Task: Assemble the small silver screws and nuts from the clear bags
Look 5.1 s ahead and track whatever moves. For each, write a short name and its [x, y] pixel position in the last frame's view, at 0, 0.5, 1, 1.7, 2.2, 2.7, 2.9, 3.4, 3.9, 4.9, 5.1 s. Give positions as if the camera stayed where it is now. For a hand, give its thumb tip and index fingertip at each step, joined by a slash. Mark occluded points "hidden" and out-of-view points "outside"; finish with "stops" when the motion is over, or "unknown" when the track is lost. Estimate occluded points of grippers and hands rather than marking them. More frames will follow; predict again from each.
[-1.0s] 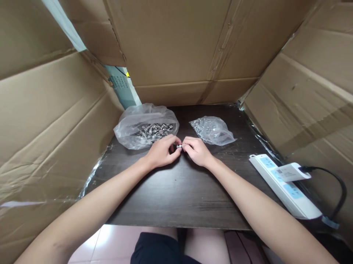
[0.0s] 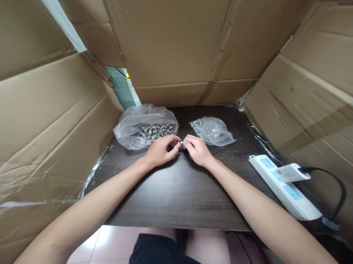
small silver screw and nut assembly: [180, 143] [180, 144] [177, 142] [177, 141] [178, 139] [176, 135] [177, 136] [179, 138] [180, 140] [180, 145] [184, 150]
left hand: [179, 146]/[181, 142] [179, 147]/[180, 144] [177, 146]/[178, 142] [178, 145]/[178, 141] [178, 142]/[178, 139] [176, 140]/[175, 138] [176, 141]/[176, 139] [177, 142]/[177, 140] [178, 143]/[178, 140] [180, 147]/[181, 146] [184, 154]/[184, 151]
right hand: [184, 141]/[187, 151] [182, 144]/[182, 146] [187, 145]/[179, 141] [185, 144]/[177, 138] [186, 144]/[178, 142] [188, 145]/[182, 147] [187, 146]/[177, 133] [186, 145]/[179, 135] [182, 147]/[183, 150] [181, 139]/[187, 152] [180, 138]/[187, 153]

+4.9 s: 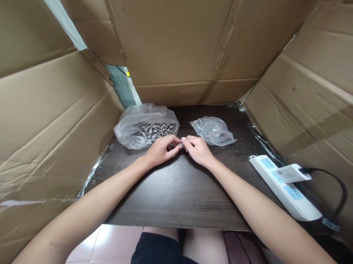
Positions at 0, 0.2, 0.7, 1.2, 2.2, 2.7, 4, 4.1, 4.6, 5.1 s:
small silver screw and nut assembly: [181, 144] [185, 149] [189, 156] [192, 155] [182, 141] [182, 142] [184, 145] [185, 147] [182, 141] [180, 140]
left hand: [181, 146]/[182, 145] [185, 153]/[185, 150] [189, 160]/[189, 159] [189, 158]/[190, 155] [182, 145]/[182, 143] [181, 145]/[182, 142] [183, 147]/[182, 146] [183, 148]/[183, 148] [181, 143]/[180, 142] [180, 143]/[180, 141]
right hand: [182, 138]/[188, 151] [182, 137]/[188, 153] [182, 137]/[189, 151] [180, 139]/[188, 151] [183, 142]/[183, 144] [182, 141]/[182, 144] [182, 138]/[183, 144] [182, 139]/[184, 144] [182, 142]/[182, 143] [180, 141]/[181, 144]

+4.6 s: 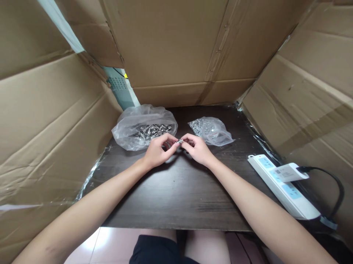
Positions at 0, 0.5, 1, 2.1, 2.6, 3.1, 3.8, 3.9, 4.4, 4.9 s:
right hand: [180, 143]/[180, 144] [178, 142]/[179, 145] [179, 142]/[181, 148] [182, 137]/[183, 150] [181, 138]/[182, 145] [180, 137]/[183, 146] [179, 138]/[184, 150] [179, 138]/[184, 150] [179, 139]/[183, 148] [178, 139]/[185, 151]

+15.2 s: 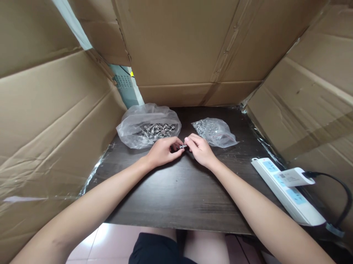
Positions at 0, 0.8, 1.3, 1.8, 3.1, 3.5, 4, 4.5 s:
right hand: [184, 137]/[190, 149] [183, 139]/[188, 150] [183, 139]/[186, 150] [183, 142]/[183, 145] [183, 141]/[184, 147] stops

